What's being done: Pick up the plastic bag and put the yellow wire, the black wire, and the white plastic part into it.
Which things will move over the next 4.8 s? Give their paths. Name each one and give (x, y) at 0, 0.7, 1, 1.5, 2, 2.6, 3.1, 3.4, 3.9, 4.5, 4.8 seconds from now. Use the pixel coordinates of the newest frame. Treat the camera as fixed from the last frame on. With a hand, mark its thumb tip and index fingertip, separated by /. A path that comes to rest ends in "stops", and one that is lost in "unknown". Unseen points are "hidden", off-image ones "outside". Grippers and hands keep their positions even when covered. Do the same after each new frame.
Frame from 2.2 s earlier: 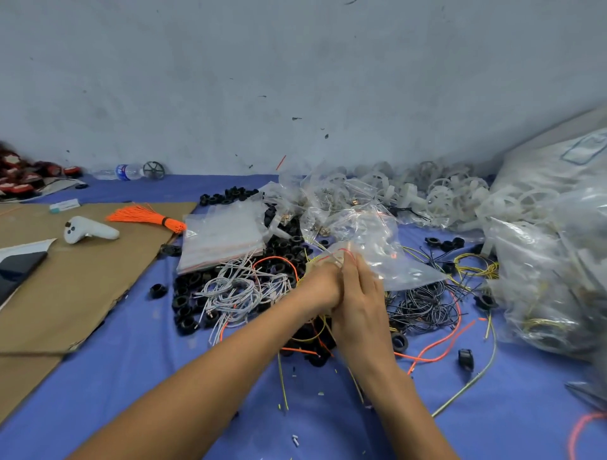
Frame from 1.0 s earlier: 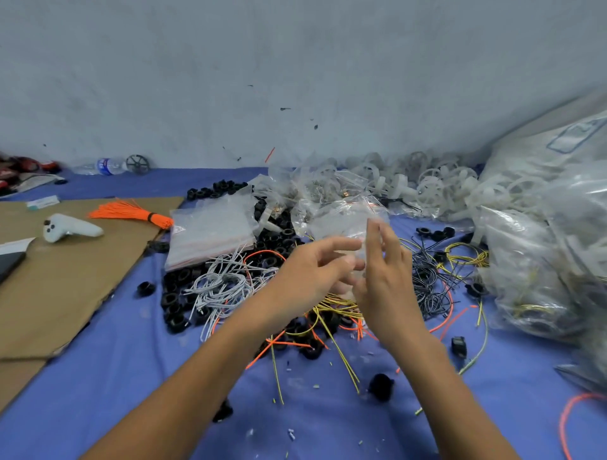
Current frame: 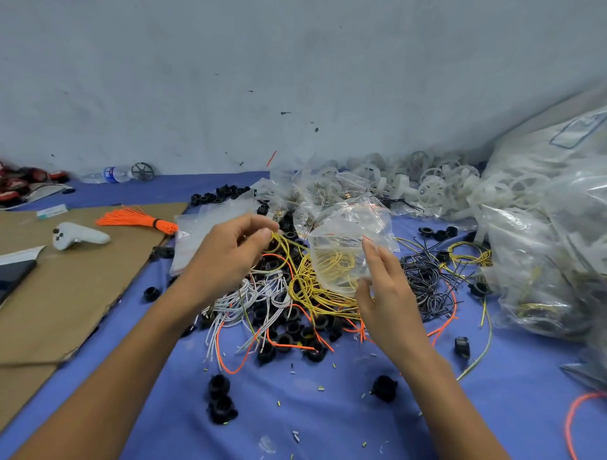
clear zip bag with red seal: (343, 254) (353, 249) (337, 245) (334, 257) (339, 261) (346, 253) (359, 251) (356, 249) (356, 253) (343, 250) (340, 249)
yellow wire: (283, 252) (344, 280) (341, 274) (335, 263) (332, 266) (337, 260) (346, 262) (344, 264) (343, 265) (341, 254) hidden
black wire: hidden hidden hidden hidden hidden hidden hidden (349, 301) (280, 264) (344, 274) hidden
left hand: (268, 232)/(279, 229) (344, 260)/(355, 251) unknown
right hand: (367, 282)/(366, 241) (372, 300)/(356, 252) (363, 307)/(343, 255) (358, 302)/(352, 249) (362, 281)/(365, 234) (368, 271)/(380, 229) (377, 266)/(392, 221) (378, 263)/(387, 226) (375, 269)/(382, 233) (363, 289)/(361, 241) (358, 302)/(347, 252)

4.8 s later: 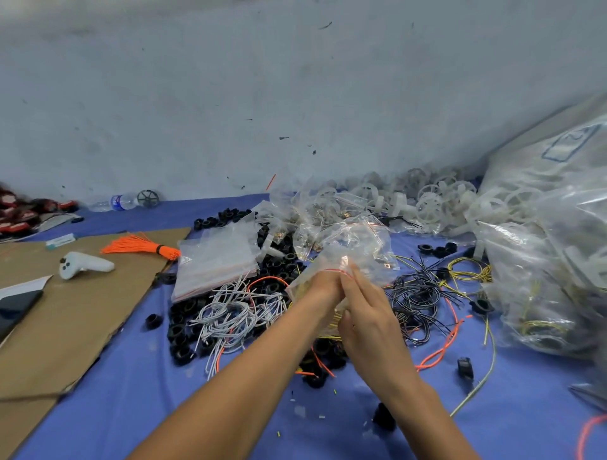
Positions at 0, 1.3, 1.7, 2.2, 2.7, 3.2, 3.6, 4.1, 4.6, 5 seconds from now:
clear zip bag with red seal: (337, 270) hidden hidden hidden (334, 289) (327, 293) (328, 273) (330, 277) (328, 292) (335, 294)
yellow wire: hidden hidden hidden hidden (332, 292) (325, 298) (325, 281) (325, 289) (325, 296) (325, 301)
white plastic spoked wheel: hidden (524, 205) (468, 224) (376, 255) (244, 300) (214, 300) (318, 315) (331, 272) (326, 272) (338, 272)
white plastic spoked wheel: hidden hidden hidden hidden (264, 305) (249, 311) (235, 317) (235, 317) (239, 320) (237, 281)
white plastic wheel with stem: hidden hidden hidden hidden (263, 330) (235, 340) stops

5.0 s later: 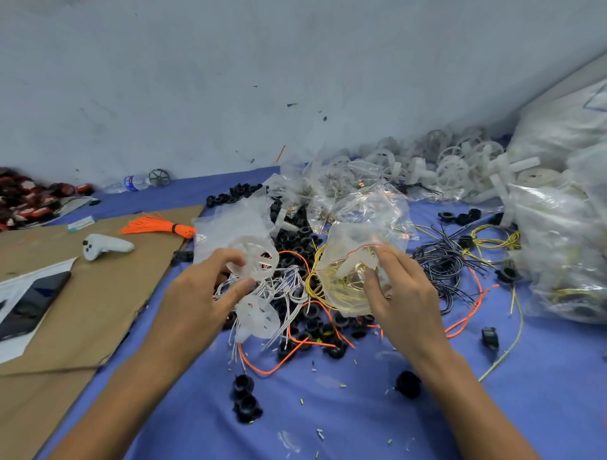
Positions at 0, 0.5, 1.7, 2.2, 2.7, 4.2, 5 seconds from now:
clear zip bag with red seal: (353, 267) (353, 257) (353, 261) (349, 262) (356, 260) (361, 241) (345, 208)
yellow wire: (343, 275) (349, 262) (346, 269) (343, 271) (349, 270) hidden (367, 230)
white plastic spoked wheel: (356, 245) hidden (360, 238) (359, 234) (366, 230) (373, 227) hidden
white plastic spoked wheel: (252, 258) (346, 271) (358, 248) (355, 243) (362, 237) hidden hidden
white plastic wheel with stem: (256, 318) (256, 318) (250, 308) (322, 181) (440, 201) stops
left hand: (258, 283)/(246, 268) (352, 272)/(336, 277) (305, 317)/(321, 307) (319, 170)/(304, 177) (317, 206)/(309, 198) (360, 259)/(371, 254) (302, 207)/(306, 204)
right hand: (370, 273)/(373, 247) (380, 278)/(370, 245) (376, 281)/(370, 247) (372, 284)/(366, 247) (376, 282)/(371, 248) (374, 294)/(359, 253) (374, 169)/(362, 165)

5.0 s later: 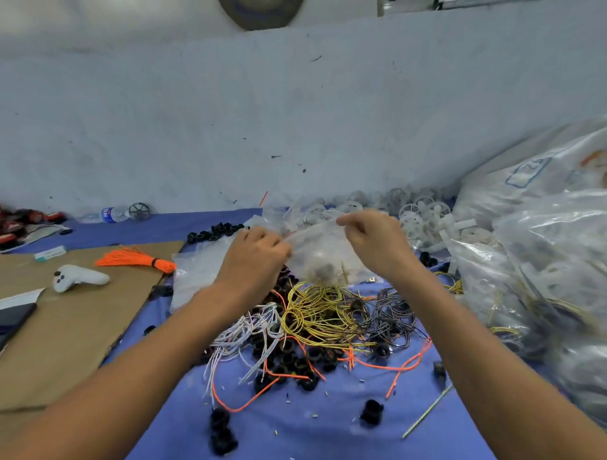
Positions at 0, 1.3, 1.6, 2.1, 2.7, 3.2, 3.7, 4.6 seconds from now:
clear zip bag with red seal: (322, 254) (280, 241) (293, 256) (322, 287) (331, 296) (319, 273) (295, 359) (289, 403)
yellow wire: (340, 273) (282, 314) (319, 291) (340, 316) (344, 324) (341, 306) (300, 416) (284, 456)
black wire: hidden (277, 302) hidden hidden hidden hidden (278, 430) outside
white plastic spoked wheel: hidden (285, 284) (297, 286) hidden hidden hidden (294, 397) (283, 434)
white plastic spoked wheel: hidden (293, 320) hidden hidden hidden hidden (304, 420) (295, 456)
black plastic cap: (220, 418) (220, 418) (220, 418) (218, 419) (287, 270) (316, 311) (270, 396) (262, 434)
left hand: (286, 251)/(289, 249) (239, 321)/(254, 294) (231, 336)/(236, 320) (227, 425)/(234, 417) (290, 272)/(291, 267) (277, 265)/(277, 265) (233, 280)/(238, 274) (234, 311)/(215, 303)
right hand: (346, 224)/(337, 220) (306, 101)/(305, 128) (332, 200)/(311, 187) (332, 264)/(318, 222) (329, 279)/(318, 233) (347, 232)/(329, 204) (344, 252)/(322, 263) (232, 318)/(251, 313)

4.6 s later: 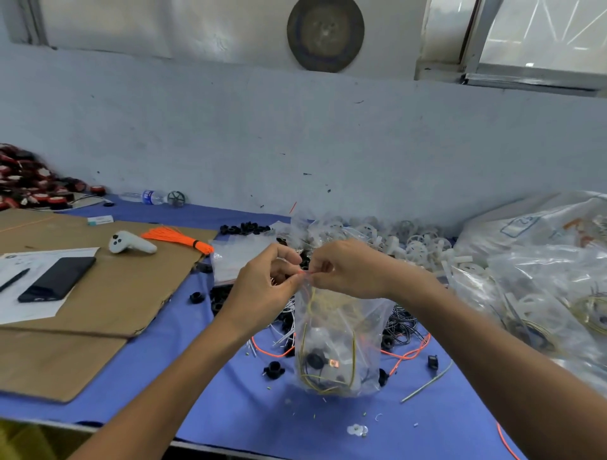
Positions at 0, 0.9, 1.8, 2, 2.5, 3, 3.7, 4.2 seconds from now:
clear zip bag with red seal: (340, 340) (335, 339) (331, 339) (330, 340) (329, 340) (330, 338) (339, 335) (330, 317)
yellow wire: (334, 372) (329, 373) (328, 375) (329, 374) (329, 374) (330, 374) (337, 374) (341, 352)
black plastic cap: (316, 359) (309, 364) (308, 366) (309, 365) (311, 366) (313, 367) (325, 366) (339, 350)
left hand: (308, 273)/(299, 264) (308, 279)/(307, 281) (322, 282)/(321, 280) (322, 281)/(321, 279) (337, 280)/(333, 278) (343, 280)/(339, 278) (333, 277)/(330, 278) (332, 368)/(324, 334)
right hand: (306, 278)/(316, 278) (313, 279)/(320, 279) (327, 282)/(331, 280) (334, 281)/(336, 281) (338, 283)/(342, 282) (356, 282)/(361, 283) (376, 276)/(382, 281) (343, 369)/(345, 327)

